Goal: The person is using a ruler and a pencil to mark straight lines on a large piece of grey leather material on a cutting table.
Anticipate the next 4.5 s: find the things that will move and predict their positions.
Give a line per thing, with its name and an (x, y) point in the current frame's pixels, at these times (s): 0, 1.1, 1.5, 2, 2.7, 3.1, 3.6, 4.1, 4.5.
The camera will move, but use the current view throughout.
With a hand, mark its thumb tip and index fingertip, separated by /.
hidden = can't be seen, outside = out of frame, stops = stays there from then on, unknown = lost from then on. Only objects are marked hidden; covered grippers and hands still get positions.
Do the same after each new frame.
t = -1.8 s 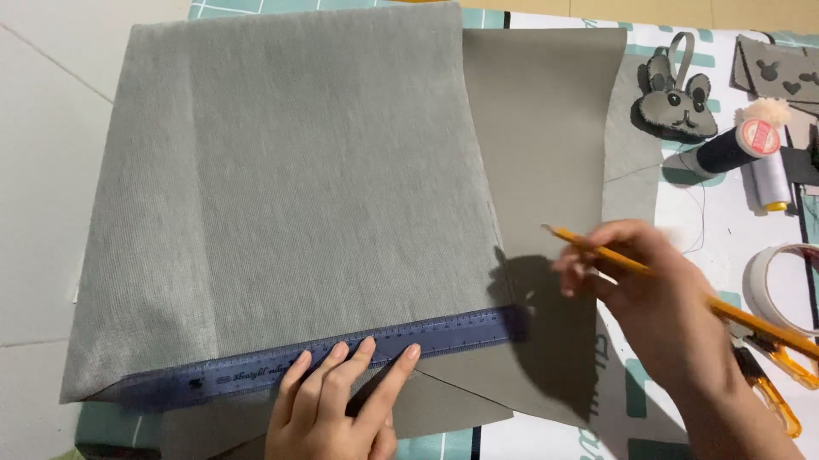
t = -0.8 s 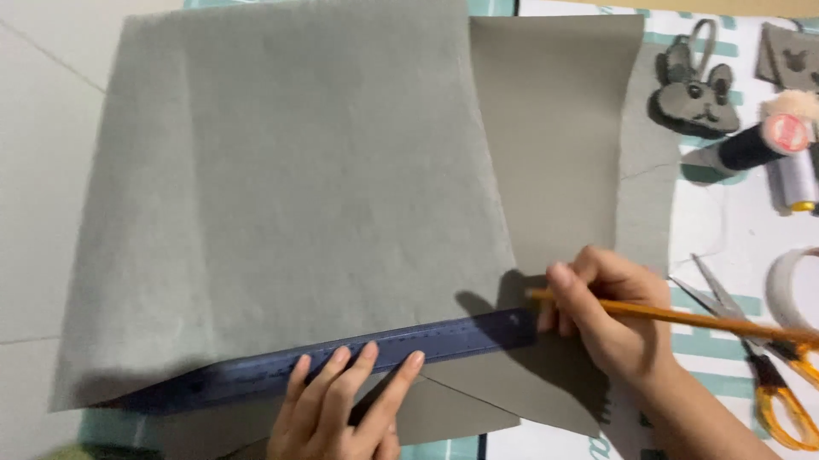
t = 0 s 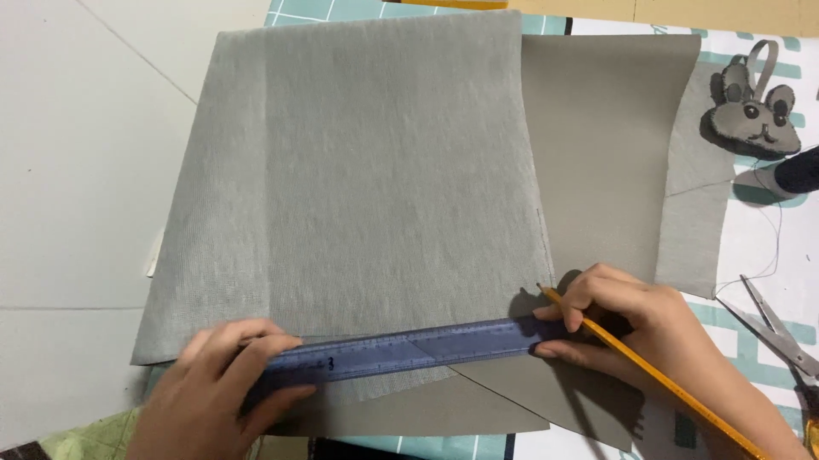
blue plastic ruler: (374, 354) (378, 340) (378, 337) (375, 338) (376, 339) (376, 340) (372, 342) (378, 340) (380, 340)
yellow pencil: (653, 371) (651, 373) (653, 375) (656, 375) (647, 355) (642, 354) (627, 354) stops
left hand: (303, 392)/(294, 343) (296, 357)/(304, 316) (394, 423)/(378, 342) (435, 396)/(434, 346) (421, 379)/(435, 349) (424, 384)/(433, 348) (421, 385)/(428, 348) (421, 379)/(437, 346) (418, 386)/(444, 349)
right hand: (546, 358)/(583, 337) (545, 356)/(587, 338) (543, 356)/(584, 338) (548, 354)/(587, 336) (567, 349)/(594, 314) (566, 348)/(591, 321) (563, 350)/(587, 322) stops

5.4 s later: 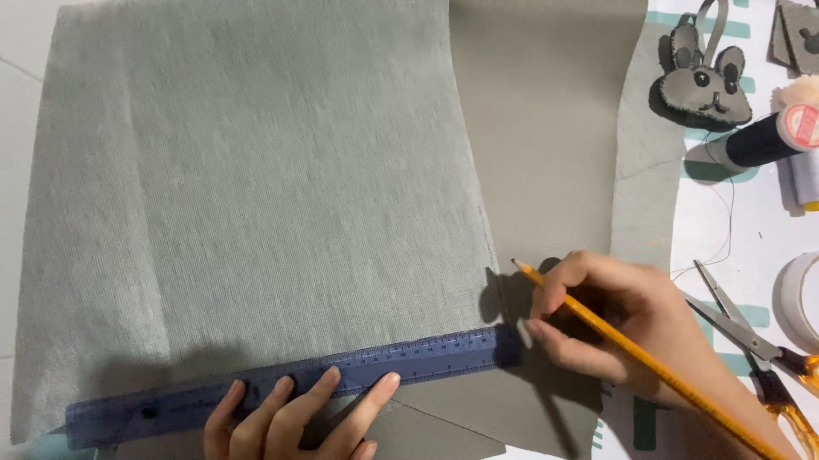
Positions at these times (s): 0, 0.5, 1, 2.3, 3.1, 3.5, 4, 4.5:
yellow pencil: (646, 359) (642, 365) (606, 386) (661, 337) (654, 340) (649, 353) (673, 323) (654, 342)
left hand: (366, 443)/(382, 384) (363, 442)/(382, 387) (361, 437)/(377, 382) (363, 427)/(382, 376) (354, 421)/(381, 377) (359, 414)/(381, 377) stops
right hand: (533, 330)/(556, 316) (527, 346)/(541, 301) (507, 363)/(519, 323) (553, 300)/(565, 296) (520, 299)/(560, 350) (510, 311)/(559, 350) (543, 277)/(583, 339) (523, 295)/(559, 352)

